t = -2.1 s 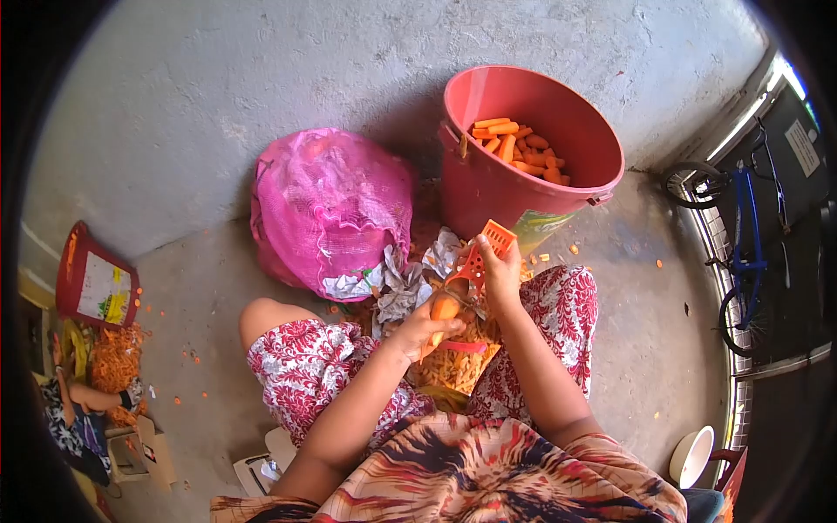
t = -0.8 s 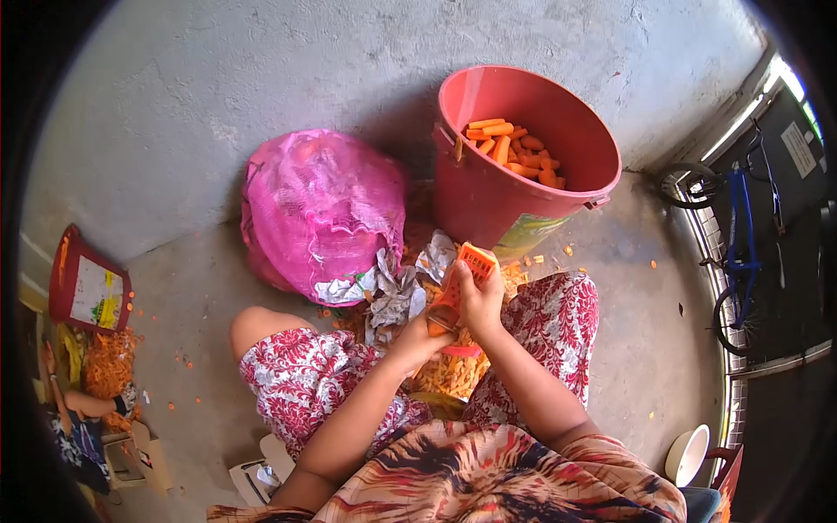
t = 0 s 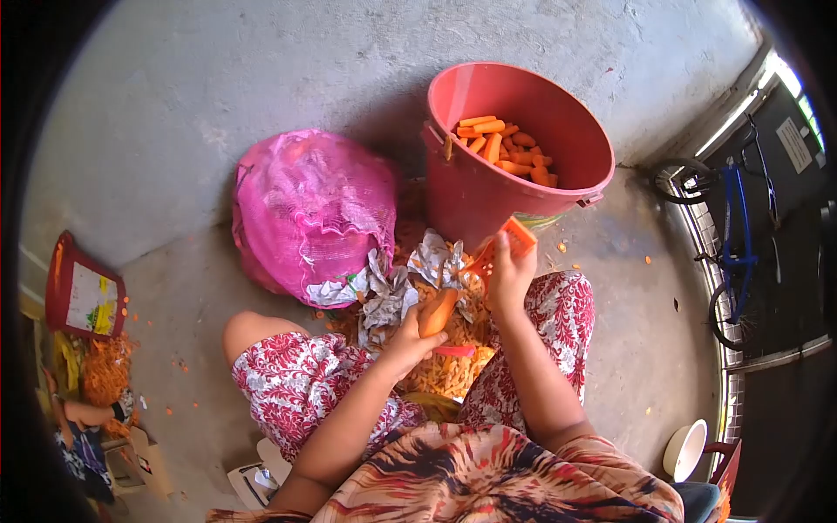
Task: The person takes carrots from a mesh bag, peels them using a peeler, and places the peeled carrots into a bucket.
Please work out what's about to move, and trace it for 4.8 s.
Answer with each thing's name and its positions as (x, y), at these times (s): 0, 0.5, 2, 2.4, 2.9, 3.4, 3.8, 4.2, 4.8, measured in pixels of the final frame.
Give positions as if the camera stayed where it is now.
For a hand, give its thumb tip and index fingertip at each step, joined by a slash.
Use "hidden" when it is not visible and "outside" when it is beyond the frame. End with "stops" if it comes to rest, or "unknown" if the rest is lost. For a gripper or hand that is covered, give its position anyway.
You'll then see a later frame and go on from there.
orange plastic peeler: (497, 248) (479, 264) (530, 245) (471, 267) (483, 260) (485, 262) (494, 250) (463, 281) (463, 277)
carrot: (437, 314) (434, 316) (438, 320) (430, 328) (435, 326) (432, 328) (434, 327) (431, 338) (431, 340)
left hand: (446, 335)/(433, 306) (443, 341)/(435, 288) (437, 316)/(447, 314) (424, 303)/(444, 314) (425, 306)/(448, 323) (421, 303)/(446, 311) (429, 308)/(447, 324) stops
right hand: (503, 234)/(506, 232) (485, 243)/(488, 240) (546, 228)/(545, 218) (476, 244)/(476, 244) (489, 243)/(488, 238) (494, 243)/(492, 243) (493, 239)/(496, 235) (469, 261)/(476, 249) (467, 260)/(472, 252)

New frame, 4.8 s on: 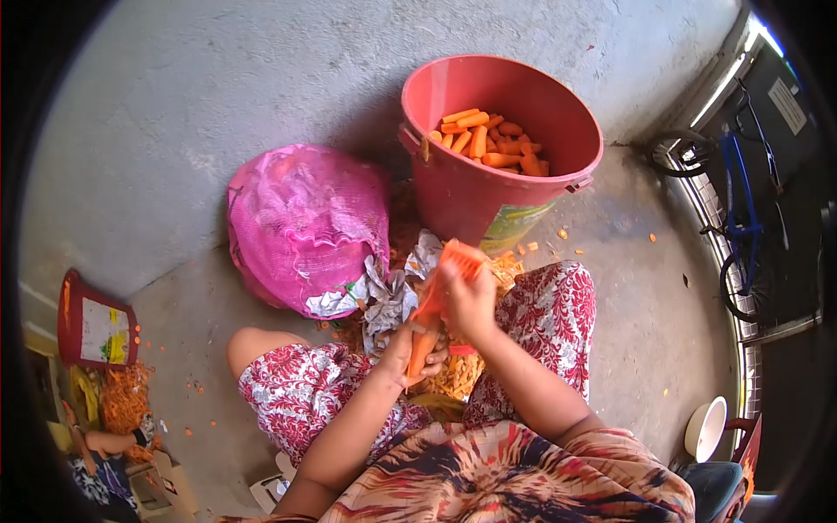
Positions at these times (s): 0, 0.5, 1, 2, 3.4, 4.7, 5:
orange plastic peeler: (445, 280) (451, 275) (472, 258) (452, 280) (458, 282) (454, 288) (508, 237)
carrot: (422, 344) (423, 342) (425, 334) (428, 342) (430, 345) (426, 346) (439, 350)
left hand: (414, 309)/(438, 330) (414, 311)/(441, 327) (409, 307)/(437, 330) (418, 310)/(446, 331) (420, 312)/(452, 333) (424, 320)/(450, 336) (429, 332)/(446, 366)
right hand: (447, 262)/(452, 253) (453, 257)/(457, 245) (476, 239)/(475, 238) (453, 255)/(452, 254) (463, 257)/(461, 256) (457, 266)/(456, 263) (519, 215)/(516, 217)

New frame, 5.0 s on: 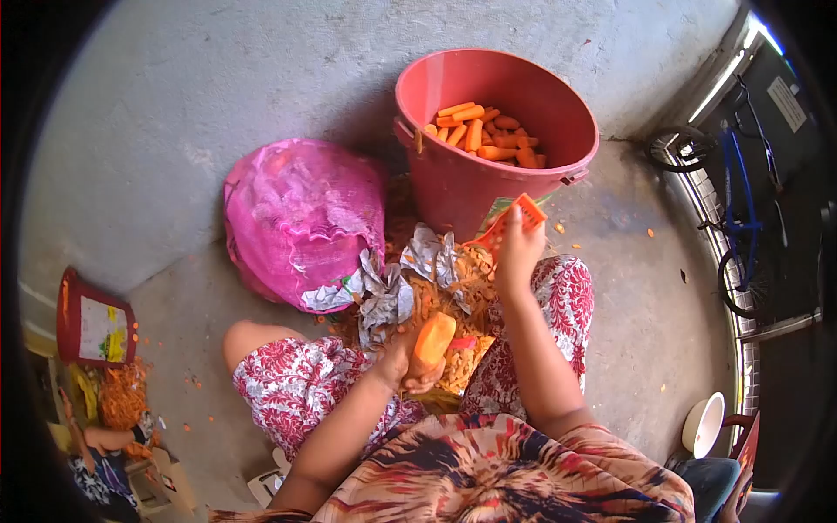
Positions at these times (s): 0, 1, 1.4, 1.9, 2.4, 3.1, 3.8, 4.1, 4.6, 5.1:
orange plastic peeler: (501, 229) (473, 258) (440, 290) (463, 266) (447, 309) (445, 284) (489, 241) (448, 289) (447, 282) (461, 266)
carrot: (432, 343) (421, 327) (418, 341) (417, 317) (412, 299) (428, 329) (443, 314) (432, 335) (433, 332) (434, 328)
left hand: (422, 325)/(439, 359) (406, 302)/(439, 318) (405, 301)/(437, 322) (408, 299)/(421, 294) (407, 307)/(394, 296) (445, 339)/(445, 331) (451, 343)/(447, 336) (448, 349)/(445, 340) (452, 351)/(448, 342) (445, 353)/(447, 343)
right hand: (512, 206)/(509, 208) (477, 236)/(475, 237) (442, 270)/(446, 256) (460, 248)/(459, 246) (442, 271)/(434, 281) (453, 252)/(444, 261) (500, 215)/(488, 222) (449, 263)/(443, 265) (449, 257)/(443, 254) (464, 249)/(457, 252)

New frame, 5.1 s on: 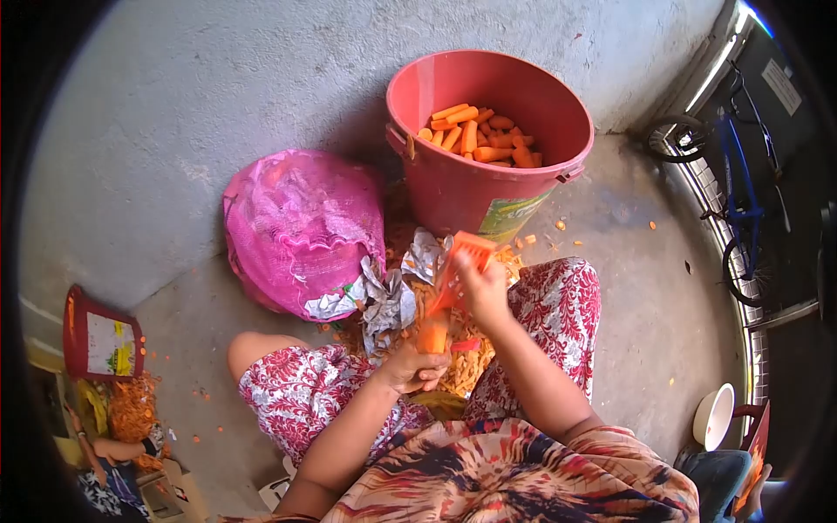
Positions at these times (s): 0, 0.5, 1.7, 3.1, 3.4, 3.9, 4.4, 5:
orange plastic peeler: (456, 271) (469, 260) (514, 257) (467, 263) (522, 240) (487, 261) (471, 277) (475, 266)
carrot: (433, 333) (434, 331) (430, 320) (432, 323) (432, 320) (421, 321) (425, 323) (416, 327)
left hand: (444, 359)/(447, 348) (437, 360)/(444, 356) (424, 326)/(438, 314) (448, 341)/(438, 314) (442, 339)/(429, 315) (434, 329)/(411, 315) (426, 329)/(414, 314) (418, 321)/(407, 316)
right hand: (458, 254)/(452, 257) (477, 238)/(462, 246) (528, 232)/(511, 235) (473, 242)/(463, 249) (538, 220)/(524, 222) (497, 238)/(484, 240) (482, 244)/(463, 253) (481, 245)/(469, 261)

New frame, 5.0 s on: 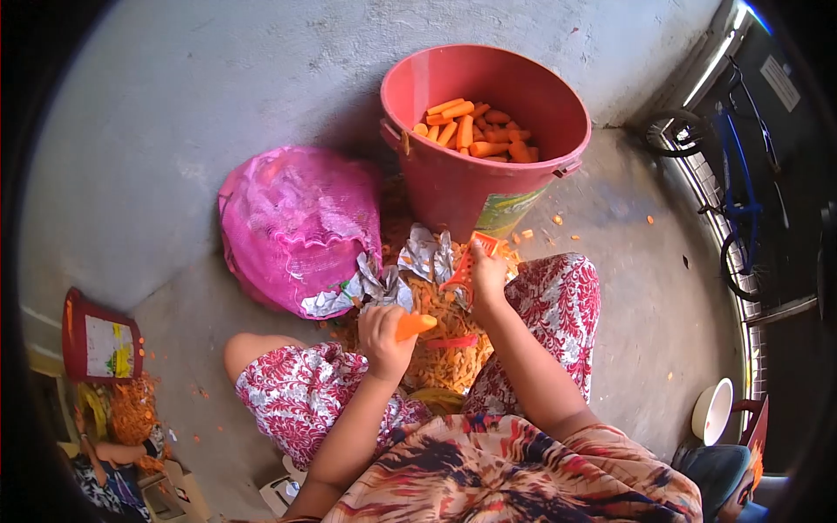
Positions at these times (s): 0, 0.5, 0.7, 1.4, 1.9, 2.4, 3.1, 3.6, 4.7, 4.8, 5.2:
orange plastic peeler: (471, 261) (430, 305) (418, 318) (405, 315) (397, 311) (398, 311) (398, 307) (402, 308) (464, 289) (461, 287) (456, 315)
carrot: (412, 324) (425, 348) (503, 153) hidden hidden hidden hidden hidden hidden hidden hidden
carrot: hidden hidden hidden hidden hidden hidden hidden (303, 262) (409, 319) (394, 313) (380, 301)
left hand: (414, 318)/(403, 314) (414, 365)/(415, 346) (499, 172)/(493, 142) (279, 218)/(277, 214) (279, 180)/(273, 176) (318, 172)/(313, 173) (293, 175)/(294, 178) (296, 241)/(294, 245) (400, 312)/(398, 301) (393, 307)/(383, 297) (371, 297)/(370, 292)
right hand: (477, 241)/(465, 257) (431, 310)/(443, 311) (420, 323)/(428, 321) (402, 316)/(416, 316) (393, 312)/(411, 312) (393, 309)/(409, 311) (395, 307)/(409, 305) (404, 311)/(415, 305) (462, 267)/(456, 275) (453, 273)/(451, 278) (454, 330)/(460, 324)

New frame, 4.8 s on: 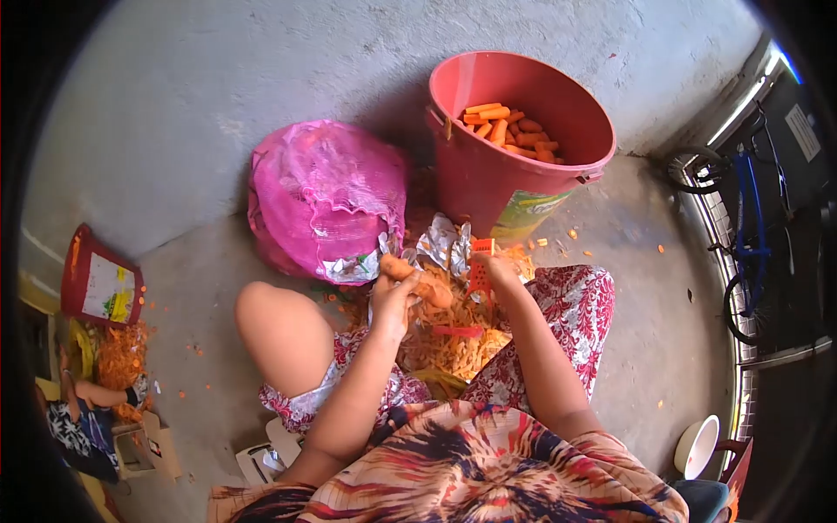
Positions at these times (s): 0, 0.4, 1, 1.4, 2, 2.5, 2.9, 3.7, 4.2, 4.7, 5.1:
orange plastic peeler: (480, 271) (466, 304) hidden hidden hidden hidden hidden hidden hidden hidden hidden
carrot: (416, 281) (402, 270) (408, 260) (402, 254) (418, 269) (429, 276) (427, 278) (426, 280) (433, 280) (421, 270) (427, 270)
red-handled knife: (456, 331) (456, 331) (443, 322) (461, 306) (469, 287) (467, 281) (450, 290) (456, 281) (488, 279) (457, 279) (446, 293)
left hand: (416, 274)/(407, 265) (394, 264)/(393, 261) (385, 260)/(397, 259) (390, 254)/(401, 249) (409, 265)/(425, 256) (420, 276)/(432, 268) (417, 277)/(429, 271) (416, 278)/(429, 278) (421, 282)/(433, 282) (422, 281)/(420, 268) (423, 283)/(424, 268)
right hand: (475, 255)/(471, 261) (463, 318)/(469, 314) (453, 335)/(456, 322) (453, 314)/(460, 308) (468, 287)/(474, 273) (467, 299)/(473, 275) (469, 311)/(458, 276) (459, 298)/(470, 277) (473, 285)/(489, 286) (451, 293)/(460, 290) (445, 311)/(455, 303)

